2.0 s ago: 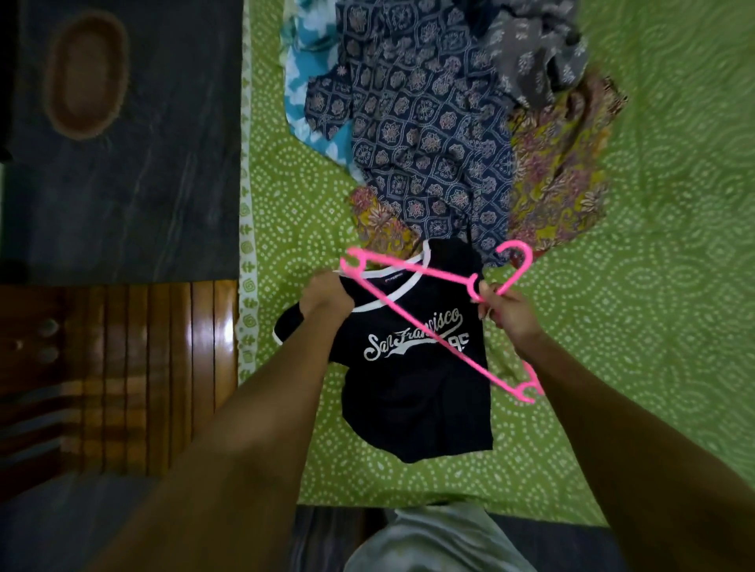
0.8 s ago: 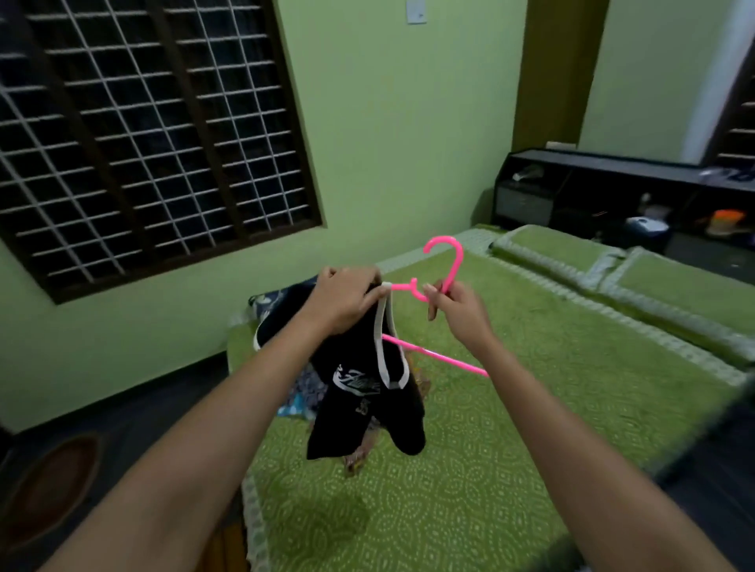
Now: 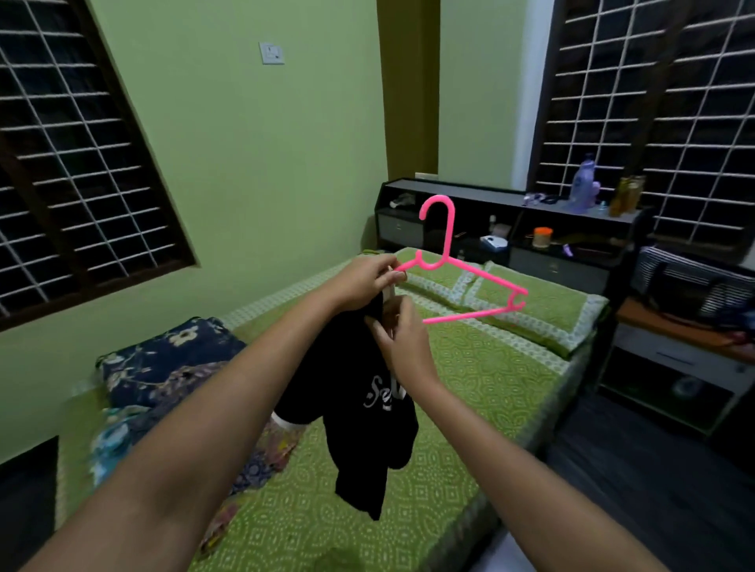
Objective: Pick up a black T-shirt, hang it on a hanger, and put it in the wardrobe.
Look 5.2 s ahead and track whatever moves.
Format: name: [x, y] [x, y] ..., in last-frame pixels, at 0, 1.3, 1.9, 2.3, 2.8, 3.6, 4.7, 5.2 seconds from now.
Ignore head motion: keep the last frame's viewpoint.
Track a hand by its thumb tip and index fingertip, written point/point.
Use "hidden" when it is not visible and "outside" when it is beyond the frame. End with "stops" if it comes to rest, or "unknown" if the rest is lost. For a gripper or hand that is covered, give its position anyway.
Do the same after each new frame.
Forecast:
black San Francisco T-shirt: [360, 401] [590, 288] outside outside outside outside outside hidden
pink plastic hanger: [439, 269] [612, 212] outside outside outside outside outside hidden
left hand: [404, 273]/[401, 275] [579, 213]/[582, 216] outside outside outside outside outside unknown
right hand: [374, 316]/[390, 309] [691, 230]/[683, 245] outside outside outside outside unknown

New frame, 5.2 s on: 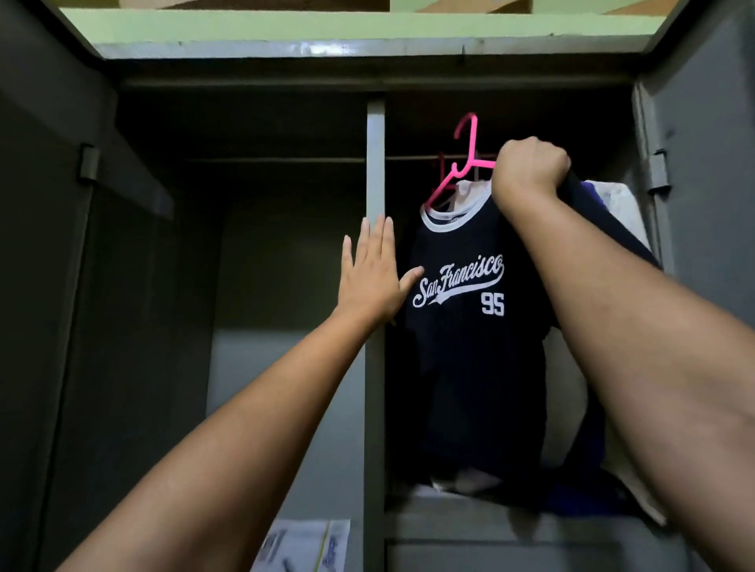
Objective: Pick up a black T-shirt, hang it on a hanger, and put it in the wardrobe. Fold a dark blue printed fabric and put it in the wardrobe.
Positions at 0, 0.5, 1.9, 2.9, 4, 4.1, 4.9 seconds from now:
black San Francisco T-shirt: [474, 330] [428, 303] [358, 314] hidden hidden hidden hidden
left hand: [417, 258]/[384, 214] [393, 243]/[375, 209] outside unknown
right hand: [525, 162]/[517, 162] [451, 184]/[449, 181] unknown

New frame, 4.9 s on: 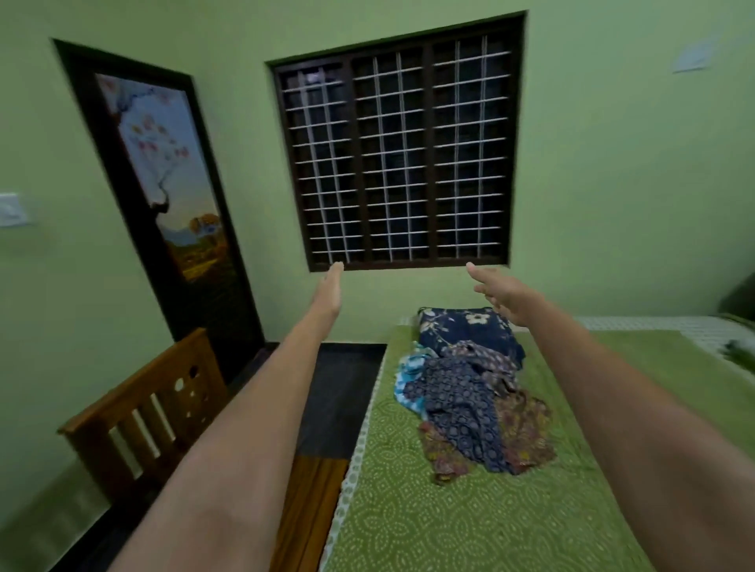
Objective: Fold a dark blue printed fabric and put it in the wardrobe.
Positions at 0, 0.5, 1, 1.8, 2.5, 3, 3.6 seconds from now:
dark blue printed garment: [460, 407] [460, 407] [460, 407] [451, 398] [447, 394] [439, 458] [436, 434]
left hand: [337, 264]/[336, 268] [390, 279]/[387, 284] [433, 384]/[428, 390] [419, 419]/[419, 437] [421, 423]/[420, 442] [427, 449]/[410, 450] [417, 391]/[395, 402]
right hand: [463, 262]/[474, 272] [491, 297]/[498, 308] [486, 401]/[494, 410] [470, 469]/[466, 472] [442, 437]/[443, 433] [453, 447]/[460, 454] [435, 396]/[441, 404]

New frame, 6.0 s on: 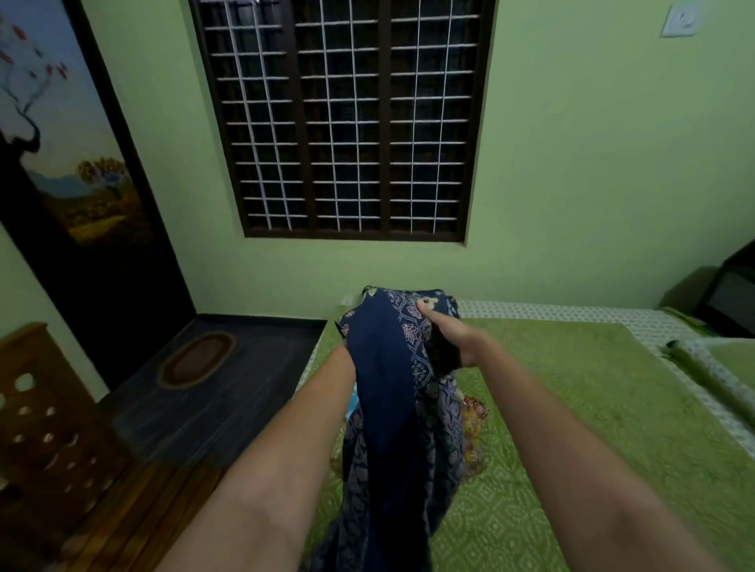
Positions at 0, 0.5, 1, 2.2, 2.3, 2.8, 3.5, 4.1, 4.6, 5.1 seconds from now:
dark blue printed garment: [395, 425] [391, 439] [383, 441] [380, 356] [375, 359] [375, 334] [375, 267] [414, 280] [371, 287] [434, 319]
right hand: [409, 296]/[418, 325] [450, 344]/[452, 359] [479, 345]/[494, 359] [481, 261]/[480, 264] [469, 272]/[472, 276] [490, 226]/[510, 225] [564, 126]/[557, 135] [375, 143]/[381, 139] [415, 256]/[431, 253] [528, 272]/[545, 274]

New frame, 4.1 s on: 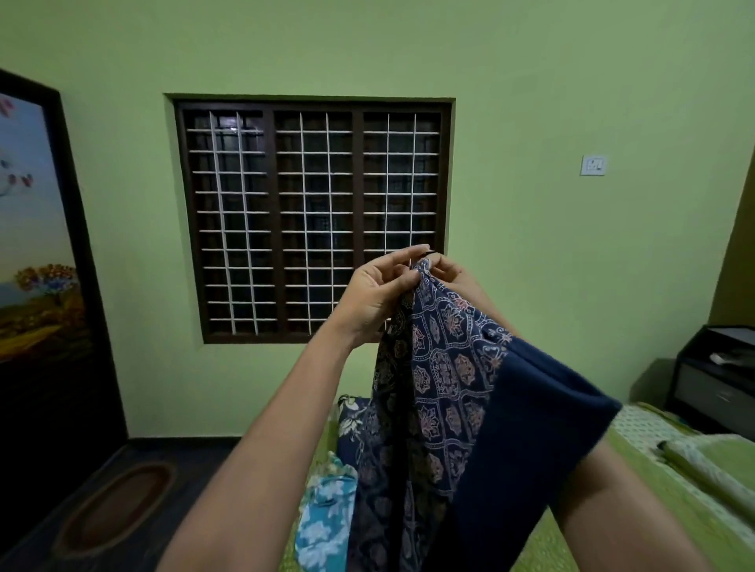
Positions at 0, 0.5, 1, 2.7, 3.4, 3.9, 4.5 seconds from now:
dark blue printed garment: [466, 436] [394, 433] [475, 472] [664, 514] outside outside outside
left hand: [422, 278]/[428, 267] [370, 290]/[369, 295] [436, 363]/[443, 362] [644, 566]/[649, 558] outside outside outside
right hand: [411, 281]/[416, 276] [452, 398]/[461, 388] [584, 415]/[598, 414] outside outside outside outside

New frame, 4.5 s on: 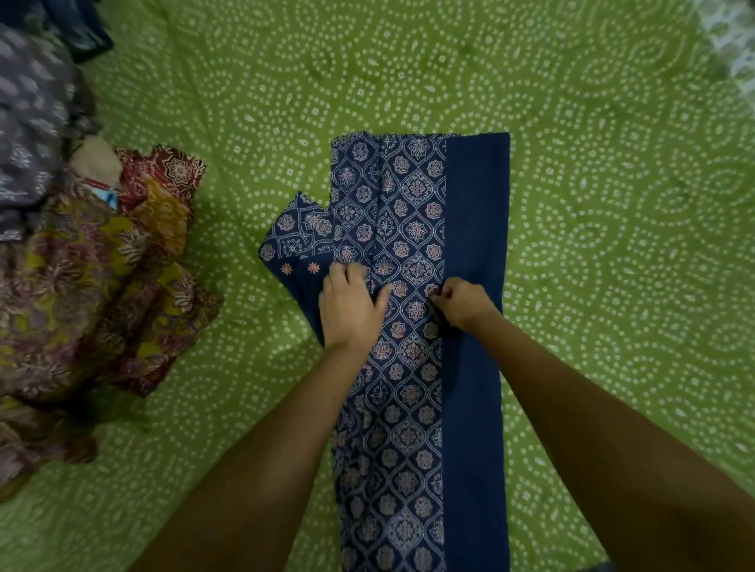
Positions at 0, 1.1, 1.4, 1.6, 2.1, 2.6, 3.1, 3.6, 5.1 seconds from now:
dark blue printed garment: [419, 348] [419, 341] [420, 338] [420, 340] [417, 341] [419, 336] [418, 338] [418, 338] [416, 330]
left hand: [391, 283]/[359, 269] [428, 258]/[415, 265] [434, 243]/[416, 250] [419, 220]/[412, 231] [360, 198]/[334, 194] [376, 158]/[350, 136] [420, 261]/[415, 222] [431, 302]/[417, 263] [219, 335]/[196, 340]
right hand: [429, 293]/[445, 303] [425, 226]/[427, 242] [437, 206]/[431, 220] [439, 201]/[434, 212] [430, 204]/[435, 207] [483, 155]/[514, 139] [426, 238]/[423, 205] [426, 294]/[445, 261] [413, 385]/[425, 379]

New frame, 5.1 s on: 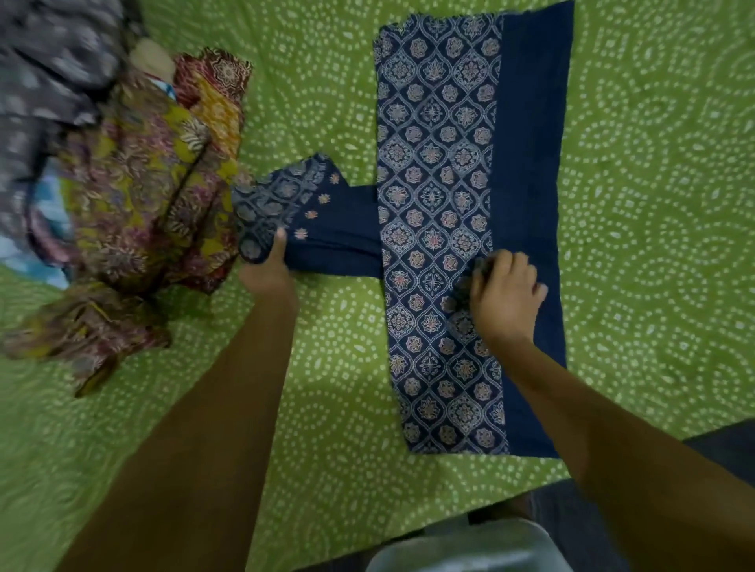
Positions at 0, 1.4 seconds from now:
left hand: [279, 228]/[253, 243] [275, 246]/[247, 248]
right hand: [473, 269]/[484, 266] [318, 173]/[332, 157]

